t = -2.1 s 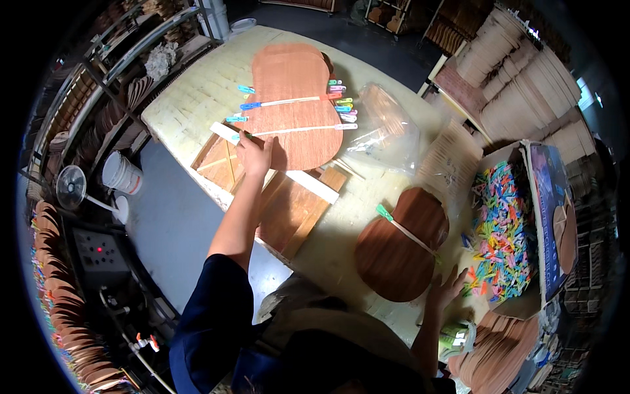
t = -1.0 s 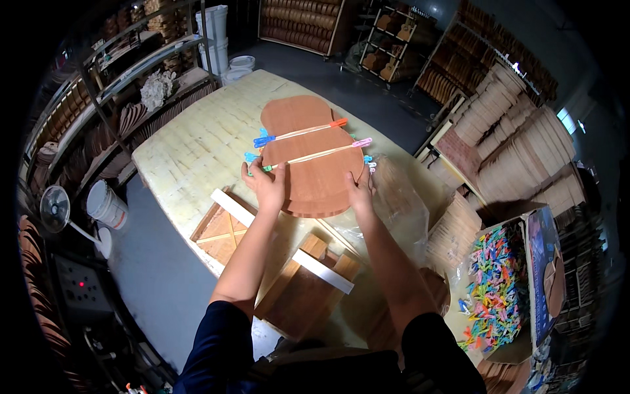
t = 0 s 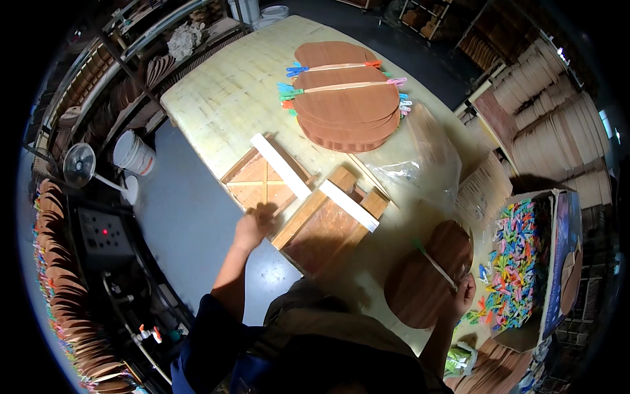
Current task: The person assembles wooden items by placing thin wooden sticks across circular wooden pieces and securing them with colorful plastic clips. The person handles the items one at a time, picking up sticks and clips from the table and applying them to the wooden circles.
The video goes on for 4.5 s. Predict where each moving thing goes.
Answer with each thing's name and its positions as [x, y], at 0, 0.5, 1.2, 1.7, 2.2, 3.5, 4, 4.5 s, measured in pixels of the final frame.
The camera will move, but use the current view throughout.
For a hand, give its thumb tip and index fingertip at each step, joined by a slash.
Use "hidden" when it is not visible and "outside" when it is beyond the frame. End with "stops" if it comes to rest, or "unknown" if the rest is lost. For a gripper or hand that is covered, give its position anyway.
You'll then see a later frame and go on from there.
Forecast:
dark striped guitar-shaped wooden panel: [429, 276] [429, 276] [429, 276] [429, 276] [429, 276] [429, 276] [429, 276] [427, 253]
long thin wooden stick: [251, 183] [245, 180] [274, 193] [424, 290] [422, 290] [399, 268] [422, 289] [418, 270]
green plastic clip: hidden hidden hidden [458, 322] [457, 320] [454, 319] [454, 319] [459, 306]
yellow-green plastic clip: hidden hidden hidden hidden hidden [389, 259] [390, 259] [381, 239]
left hand: [271, 218]/[265, 212] [265, 174]/[263, 175] [307, 176]/[305, 174] [421, 287]/[424, 288] [419, 287]/[421, 287] [426, 287]/[433, 277] [397, 289]/[404, 283] [377, 276]/[376, 270]
right hand: [466, 282]/[469, 273] [460, 331]/[466, 327] [439, 311]/[450, 306] [447, 316]/[445, 315] [448, 310]/[445, 306] [378, 248]/[377, 244] [520, 358]/[531, 362] outside

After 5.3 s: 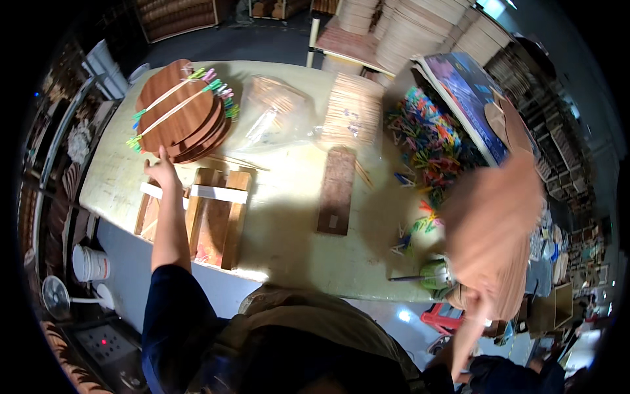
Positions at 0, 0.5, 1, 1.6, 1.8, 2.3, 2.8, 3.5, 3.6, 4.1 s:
reddish-brown guitar-shaped wooden panel: [490, 222] [326, 209] [329, 205] [329, 205] [329, 205] [329, 205] [329, 205] [331, 208] stops
short thin wooden stick: hidden [211, 208] [209, 207] [322, 198] [322, 199] [306, 195] [306, 196] [301, 203] [308, 204] [323, 204]
left hand: [165, 148]/[155, 154] [215, 209]/[212, 207] [210, 197]/[210, 200] [333, 196]/[333, 195] [333, 195]/[333, 195] [324, 191]/[325, 190] [314, 190]/[313, 189] [310, 200]/[309, 198] [316, 200]/[315, 200] [330, 200]/[328, 199]
right hand: [482, 285]/[485, 279] [372, 241]/[372, 237] [394, 244]/[394, 236] [388, 220]/[388, 214] [372, 234]/[373, 220] [360, 237]/[364, 231] [367, 232]/[360, 234] [370, 230]/[370, 232] [374, 231]/[379, 220] [372, 231]/[373, 228]

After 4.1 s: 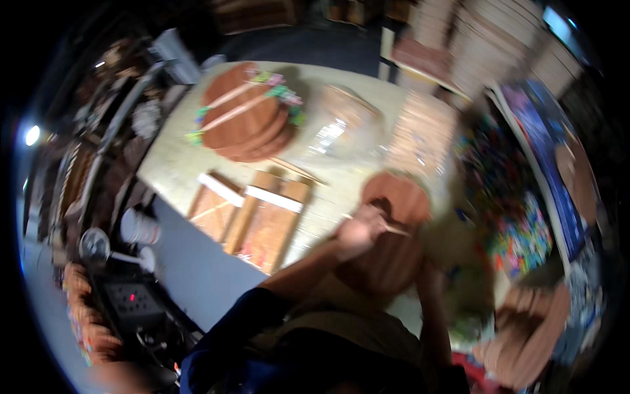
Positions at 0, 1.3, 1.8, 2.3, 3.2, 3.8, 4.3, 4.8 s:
white plastic clip: hidden hidden [370, 192] [356, 192] [353, 209] stops
long thin wooden stick: hidden hidden hidden hidden [206, 210] [206, 210] [291, 196] [379, 255]
blue plastic clip: hidden hidden hidden hidden hidden [453, 245] [441, 278] [429, 278]
left hand: [383, 228]/[381, 226] [392, 226]/[391, 225] [392, 229]/[396, 224] [393, 225]/[399, 218] [389, 223]/[394, 213] [222, 189]/[224, 195] [283, 205]/[282, 205] [375, 254]/[376, 253]
right hand: [421, 264]/[423, 261] [458, 225]/[465, 216] [369, 185]/[366, 184] [349, 188]/[346, 187] [451, 237]/[451, 227] [454, 253]/[457, 250] [444, 287]/[448, 281] [438, 285]/[439, 283]

